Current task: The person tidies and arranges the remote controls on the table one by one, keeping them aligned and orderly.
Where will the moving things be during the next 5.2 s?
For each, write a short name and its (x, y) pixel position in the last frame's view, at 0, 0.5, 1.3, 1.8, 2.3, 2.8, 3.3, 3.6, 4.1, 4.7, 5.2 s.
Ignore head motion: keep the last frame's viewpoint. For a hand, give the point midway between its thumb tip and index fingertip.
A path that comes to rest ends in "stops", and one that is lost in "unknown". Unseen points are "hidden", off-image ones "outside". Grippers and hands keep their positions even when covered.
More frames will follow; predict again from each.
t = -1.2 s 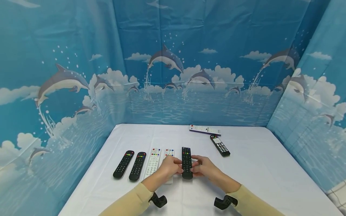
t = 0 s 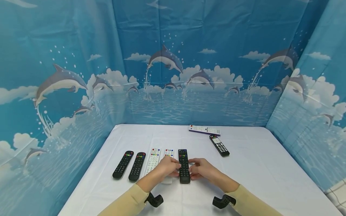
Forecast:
white remote control with purple sides: (204, 130) (204, 130) (204, 130) (204, 130) (205, 129) (204, 130) (200, 132) (200, 132) (200, 130) (198, 133) (196, 140)
left hand: (186, 165) (185, 163) (200, 136) (199, 129) (200, 128) (200, 131) (204, 136) (205, 136) (204, 134) (201, 137) (199, 144)
right hand: (194, 167) (195, 167) (211, 134) (216, 125) (219, 127) (217, 131) (212, 133) (210, 133) (210, 132) (207, 135) (205, 143)

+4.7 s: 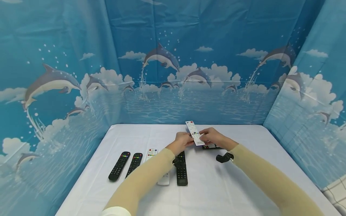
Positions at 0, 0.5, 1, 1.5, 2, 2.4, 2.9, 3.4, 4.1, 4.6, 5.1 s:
white remote control with purple sides: (195, 133) (193, 140) (194, 152) (194, 161) (194, 166) (194, 167) (193, 167) (192, 170) (191, 174) (190, 170) (190, 170)
left hand: (198, 136) (196, 143) (197, 154) (198, 163) (199, 167) (199, 165) (195, 161) (201, 167) (199, 168) (201, 153) (215, 144)
right hand: (205, 135) (202, 142) (204, 153) (205, 163) (206, 168) (207, 169) (207, 168) (207, 169) (208, 170) (214, 154) (223, 135)

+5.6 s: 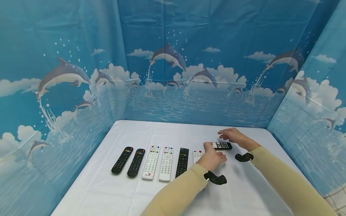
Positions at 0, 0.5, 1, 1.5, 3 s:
left hand: (221, 148) (223, 148) (229, 153) (223, 149) unknown
right hand: (225, 132) (225, 140) (227, 143) (229, 143) unknown

